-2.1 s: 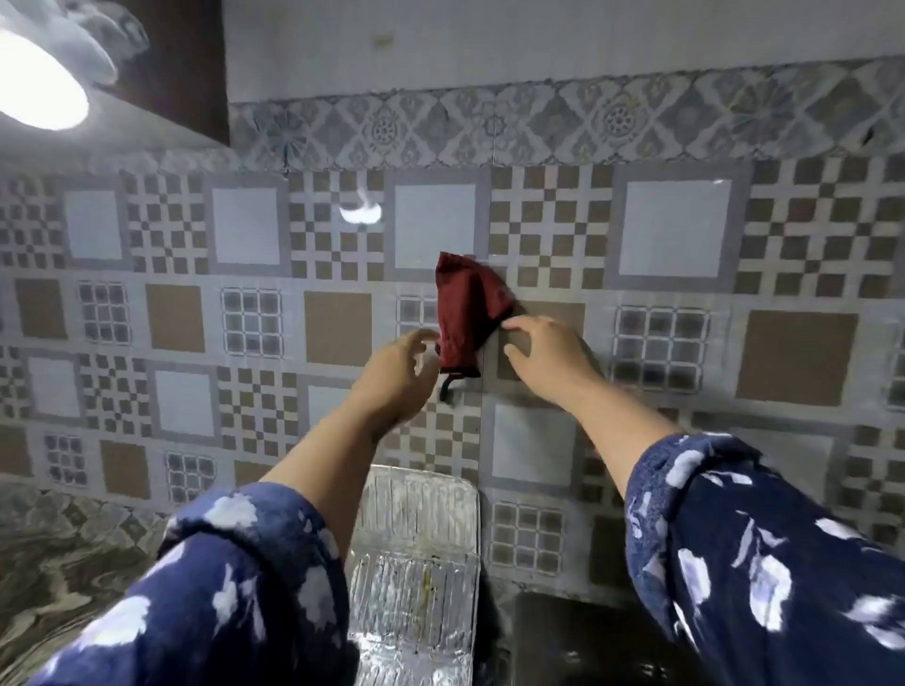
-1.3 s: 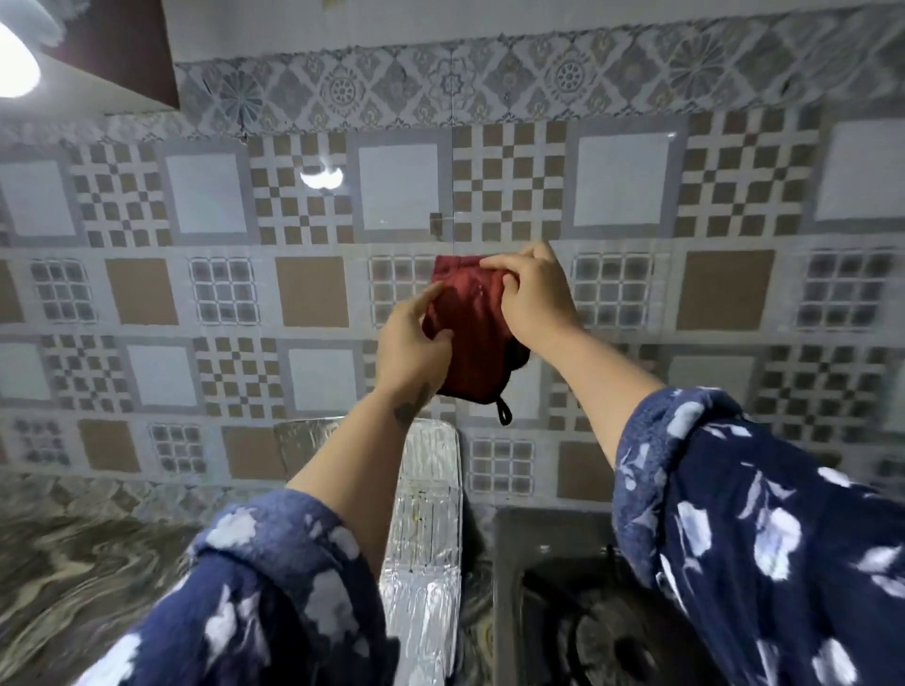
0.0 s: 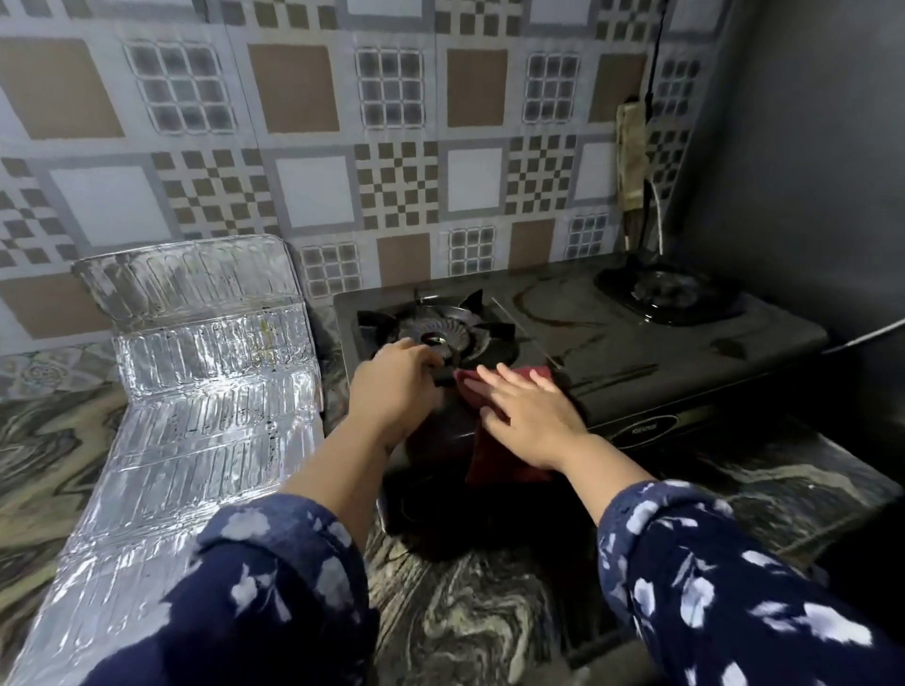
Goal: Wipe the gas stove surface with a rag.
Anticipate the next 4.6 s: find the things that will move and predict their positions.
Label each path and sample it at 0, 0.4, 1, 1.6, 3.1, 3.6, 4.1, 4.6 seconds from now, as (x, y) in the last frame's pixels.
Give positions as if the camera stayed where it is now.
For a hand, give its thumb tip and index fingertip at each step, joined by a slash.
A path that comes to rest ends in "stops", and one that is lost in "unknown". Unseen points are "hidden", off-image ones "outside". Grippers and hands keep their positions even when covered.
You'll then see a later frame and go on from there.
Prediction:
red rag with black trim: (503, 421) (564, 374) (668, 360) (771, 338) (583, 321) (553, 276) (598, 264) (562, 271)
left hand: (426, 373)/(444, 363) (496, 331)/(513, 329) (598, 326)/(608, 321) (640, 303)/(649, 299) (532, 300)/(539, 295) (510, 267)/(512, 258) (526, 247)/(529, 238) (496, 261)/(497, 255)
right hand: (482, 409)/(470, 375) (531, 365)/(529, 335) (645, 347)/(632, 321) (743, 319)/(752, 302) (551, 318)/(558, 298) (526, 271)/(524, 259) (575, 255)/(582, 248) (545, 261)/(556, 255)

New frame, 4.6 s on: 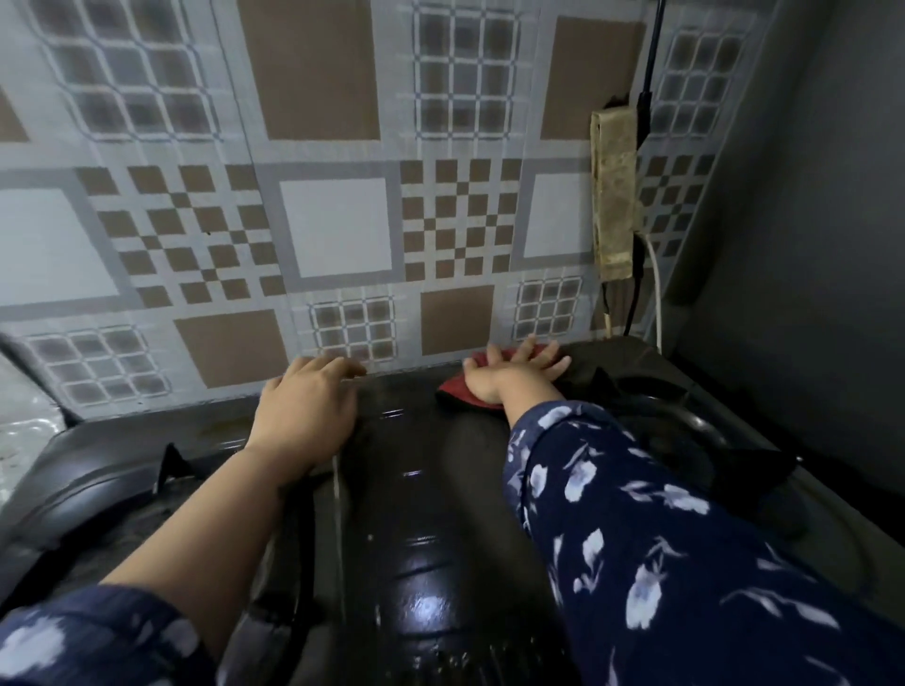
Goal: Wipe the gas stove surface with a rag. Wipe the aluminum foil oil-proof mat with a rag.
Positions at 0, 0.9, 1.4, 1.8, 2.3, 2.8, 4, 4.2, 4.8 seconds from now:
red rag with black trim: (492, 379) (300, 411) (147, 432) (379, 432) (408, 578) outside hidden outside outside
left hand: (350, 384)/(364, 365) (54, 474)/(79, 453) (9, 454)/(25, 439) (158, 483)/(181, 457) (131, 554)/(171, 513) outside unknown
right hand: (466, 360)/(492, 344) (252, 404)/(255, 378) (120, 441)/(98, 424) (336, 433)/(337, 399) (363, 569)/(359, 504) outside unknown

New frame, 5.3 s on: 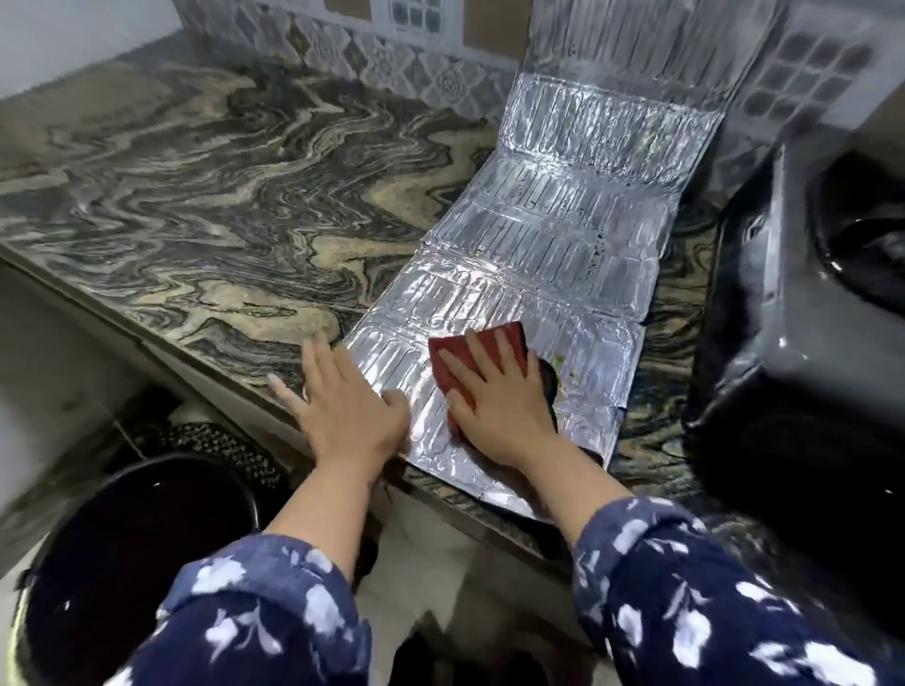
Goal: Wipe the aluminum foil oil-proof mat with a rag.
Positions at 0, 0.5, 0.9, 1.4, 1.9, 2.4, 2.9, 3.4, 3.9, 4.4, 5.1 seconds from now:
red rag with black trim: (486, 376) (572, 318) (539, 374) (477, 346) (499, 287) (481, 340) (586, 290) (467, 268) (492, 233) (546, 236) (521, 254)
folding aluminum foil oil-proof mat: (544, 255) (537, 264) (519, 302) (514, 311) (515, 321) (507, 360) (508, 362) (486, 369) (499, 361) (488, 369) (497, 376)
left hand: (385, 386)/(337, 338) (440, 307)/(419, 272) (395, 355)/(375, 307) (416, 314)/(391, 277) (409, 316)/(389, 277) (410, 318)/(388, 277) (453, 292)/(423, 259) (445, 297)/(418, 259) (462, 250)/(433, 222) (460, 261)/(437, 228) (480, 235)/(467, 208)
right hand: (449, 387)/(441, 345) (540, 312)/(543, 281) (498, 370)/(510, 330) (448, 351)/(438, 314) (470, 278)/(469, 250) (445, 338)/(447, 303) (552, 276)/(563, 250) (439, 268)/(430, 240) (470, 220)/(461, 197) (520, 224)/(523, 201) (500, 240)/(496, 216)

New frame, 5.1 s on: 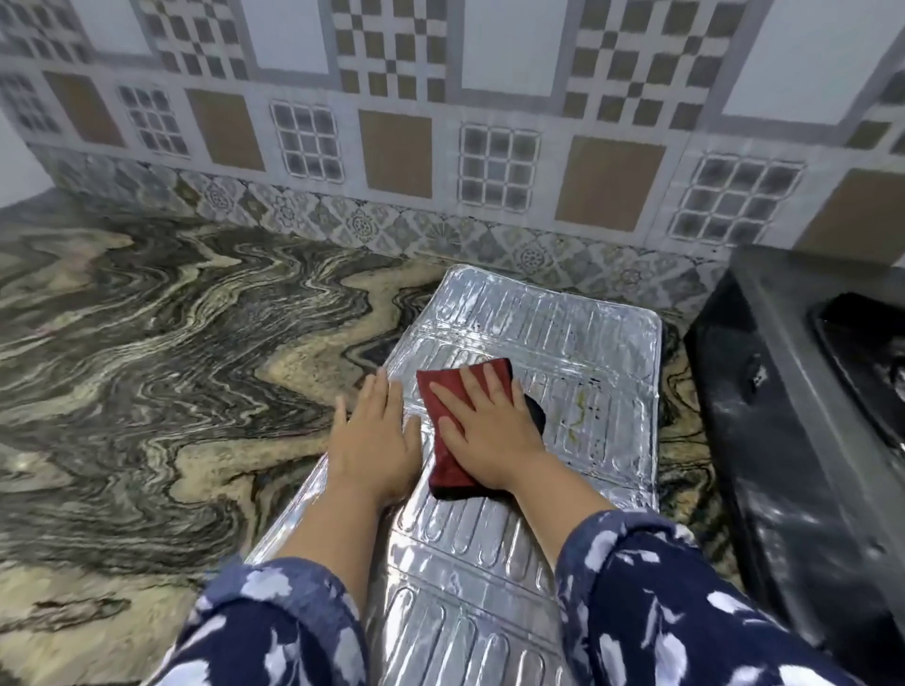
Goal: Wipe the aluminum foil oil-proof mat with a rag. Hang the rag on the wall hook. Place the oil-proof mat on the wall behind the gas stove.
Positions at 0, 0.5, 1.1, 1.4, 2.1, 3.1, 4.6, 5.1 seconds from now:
red rag with black trim: (472, 424) (522, 330) (525, 441) (576, 445) (501, 365) (562, 324) outside outside
folding aluminum foil oil-proof mat: (467, 559) (466, 538) (457, 572) (457, 572) (457, 572) (457, 572) (457, 572) (459, 540)
left hand: (415, 408)/(395, 370) (450, 418)/(397, 362) (452, 423)/(396, 371) (448, 426)/(394, 372) (452, 421)/(400, 367) (512, 307)/(524, 273) outside (370, 404)/(384, 379)
right hand: (442, 413)/(433, 377) (493, 319)/(499, 297) (490, 431)/(488, 392) (542, 430)/(546, 389) (471, 360)/(464, 331) (585, 263)/(555, 263) outside (491, 354)/(472, 346)

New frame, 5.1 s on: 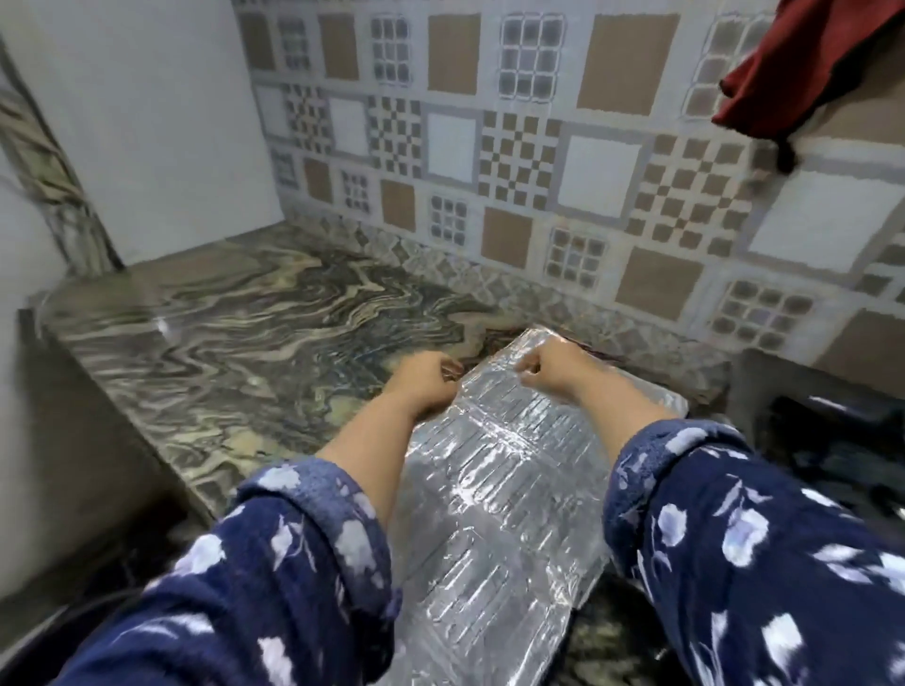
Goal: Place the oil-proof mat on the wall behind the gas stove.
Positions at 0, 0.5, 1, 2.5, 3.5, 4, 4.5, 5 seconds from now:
folding aluminum foil oil-proof mat: (488, 530) (475, 584) (379, 545) (407, 223) (859, 267) (832, 326) (813, 353) (809, 353)
left hand: (449, 386)/(460, 377) (302, 495)/(306, 482) (240, 418)/(246, 414) (112, 1)/(137, 13) (817, 114)/(849, 98) (796, 201)/(817, 189) (783, 230)/(826, 209) (723, 228)/(763, 223)
right hand: (523, 376)/(515, 370) (361, 469)/(347, 457) (311, 399)/(301, 397) (543, 6)/outside outside outside outside outside/(854, 230)

